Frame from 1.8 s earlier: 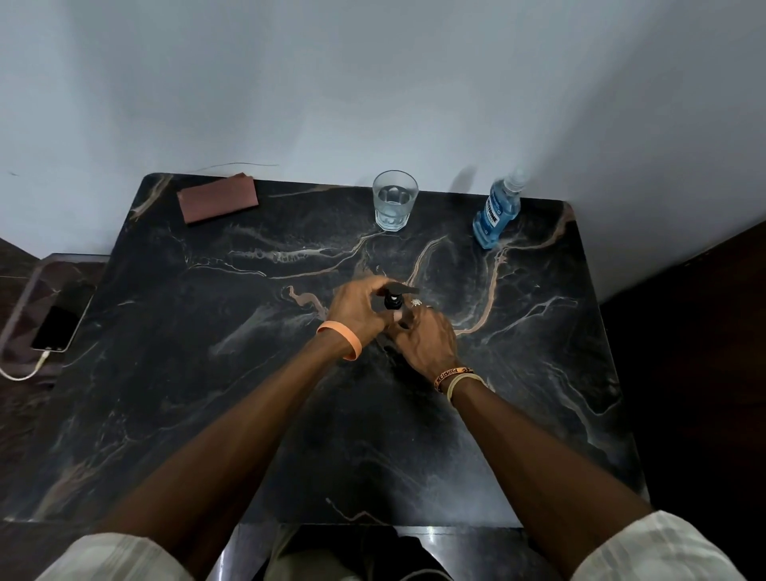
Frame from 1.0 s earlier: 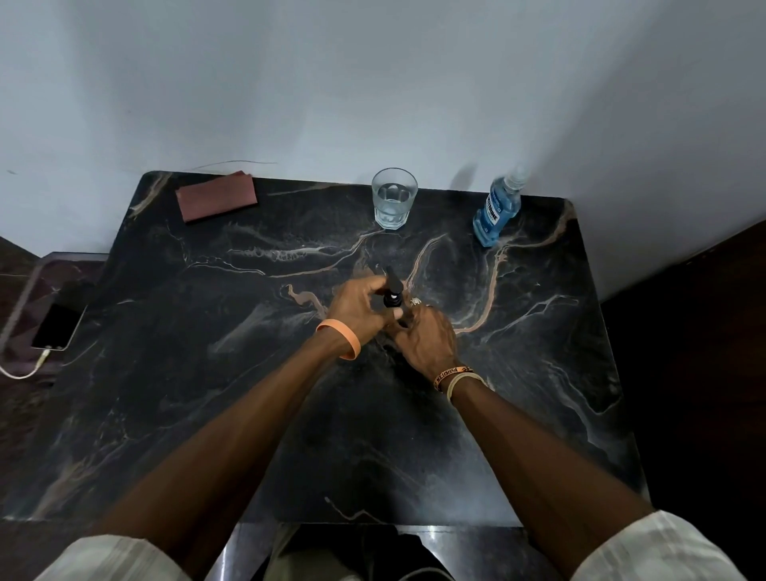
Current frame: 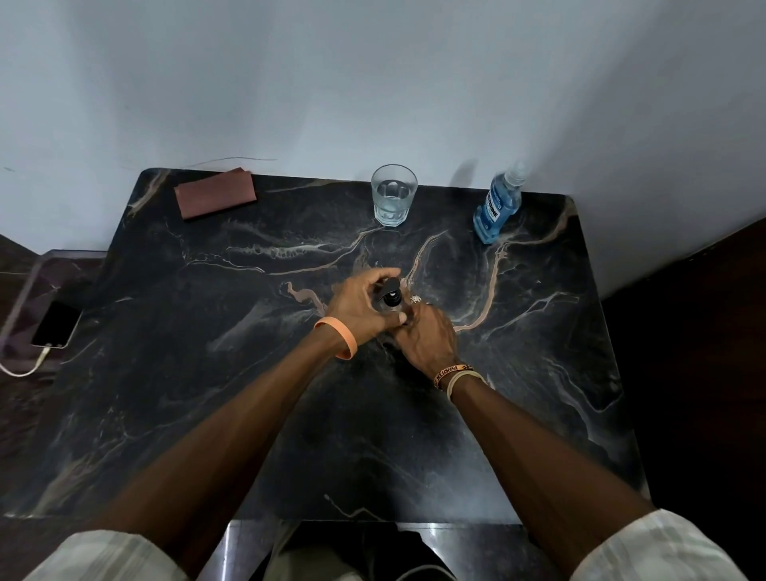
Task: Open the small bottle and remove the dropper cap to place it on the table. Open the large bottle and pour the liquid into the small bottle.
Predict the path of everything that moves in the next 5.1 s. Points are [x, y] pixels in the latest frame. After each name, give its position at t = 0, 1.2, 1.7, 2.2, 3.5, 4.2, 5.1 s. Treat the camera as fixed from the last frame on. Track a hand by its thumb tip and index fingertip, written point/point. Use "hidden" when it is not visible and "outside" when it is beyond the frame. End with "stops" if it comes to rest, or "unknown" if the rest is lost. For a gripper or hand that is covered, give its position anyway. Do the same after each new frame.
black pump dropper cap with white tube: [391, 292] [387, 240] [255, 270] [261, 330] [247, 327] stops
large blue Listerine bottle: [497, 210] [497, 210] [497, 210] [497, 210] [497, 210] [499, 202] [542, 308]
translucent white mouthwash cap: [517, 174] [517, 174] [517, 174] [517, 174] hidden [504, 184] [553, 297]
left hand: [405, 319]/[401, 281] [403, 262]/[385, 247] [261, 280]/[243, 261] [250, 337]/[243, 330] [427, 207]/[433, 173] [474, 229]/[493, 204] [507, 323]/[529, 311]
right hand: [387, 315]/[394, 315] [388, 276]/[403, 237] [271, 284]/[255, 252] [262, 333]/[249, 324] [495, 187]/[517, 164] [487, 206]/[514, 190] [525, 311]/[551, 301]

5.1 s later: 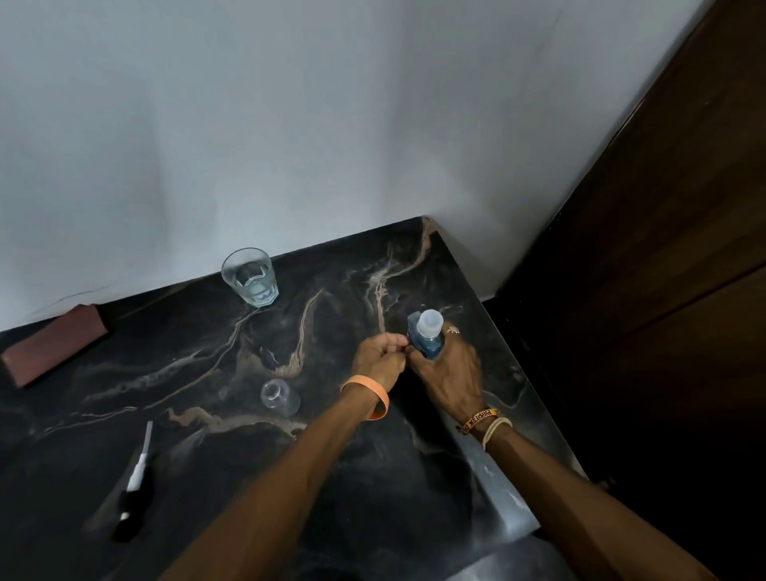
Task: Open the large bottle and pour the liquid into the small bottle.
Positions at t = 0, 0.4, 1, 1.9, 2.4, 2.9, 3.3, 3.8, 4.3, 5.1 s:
left hand: [398, 363]/[410, 346] [396, 349]/[397, 326] [445, 334]/[437, 305] [442, 339]/[437, 297] [440, 339]/[433, 299] [435, 337]/[434, 303] [441, 339]/[436, 297] [440, 338]/[435, 298] [434, 340]/[436, 303] [432, 339]/[434, 298]

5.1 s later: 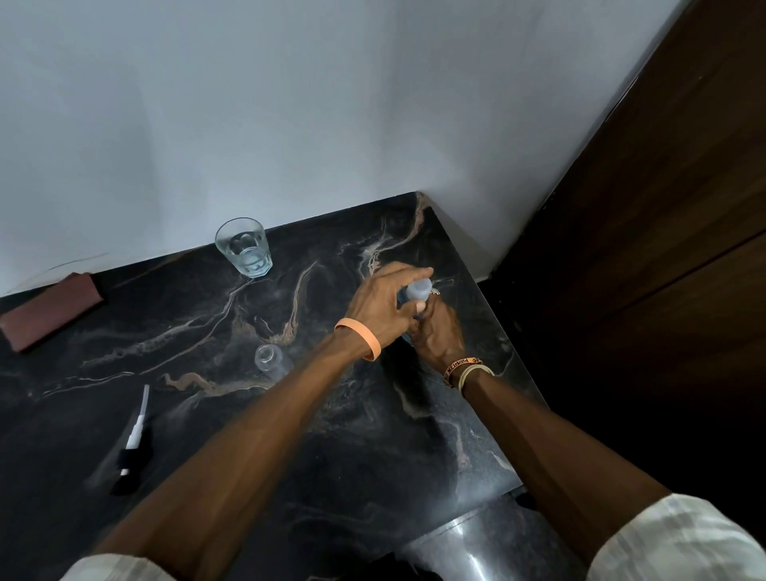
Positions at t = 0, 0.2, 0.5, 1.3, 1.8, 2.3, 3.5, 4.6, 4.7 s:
small clear plastic bottle: [273, 362] [273, 362] [273, 362] [273, 362] [273, 362] [273, 362] [273, 362] [263, 344] [254, 326]
translucent white mouthwash cap: [419, 290] [417, 290] [417, 290] [417, 290] [417, 285] [445, 293] [466, 417] hidden hidden
left hand: [421, 306]/[424, 266] [426, 312]/[427, 264] [424, 311]/[428, 268] [424, 313]/[424, 264] [428, 301]/[421, 269] [453, 306]/[443, 271] [447, 431]/[458, 395] [268, 358]/[258, 334] [263, 335]/[252, 316]
right hand: [401, 311]/[407, 298] [404, 310]/[406, 299] [402, 311]/[406, 299] [402, 313]/[405, 301] [391, 319]/[404, 287] [460, 312]/[471, 284] [458, 420]/[473, 389] [255, 363]/[260, 336] [247, 346]/[252, 319]

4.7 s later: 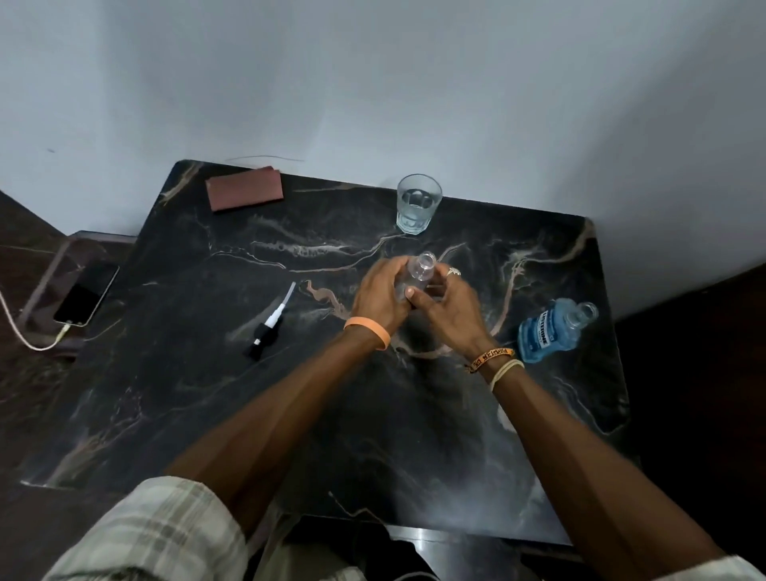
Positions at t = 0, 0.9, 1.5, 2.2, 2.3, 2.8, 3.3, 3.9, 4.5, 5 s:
small clear plastic bottle: [415, 276] [432, 263] [430, 258] [441, 219] [445, 218] stops
large blue Listerine bottle: [553, 331] [557, 327] [522, 266] [512, 207] [515, 203] [524, 200] [525, 198] [526, 196] stops
left hand: [419, 286]/[414, 266] [450, 290]/[433, 248] [446, 285]/[428, 245] [459, 251]/[434, 202] [462, 250]/[438, 202] [467, 245]/[445, 199] [464, 246]/[447, 195] [462, 247]/[443, 190] [462, 249]/[445, 204] [463, 250]/[447, 193]
right hand: [407, 290]/[416, 268] [524, 326]/[594, 323] [511, 276]/[539, 250] [525, 227]/[541, 177] [532, 226]/[545, 173] [544, 218]/[556, 164] [542, 218]/[558, 161] [548, 217]/[557, 163] [554, 214]/[561, 161] [558, 216]/[566, 161]

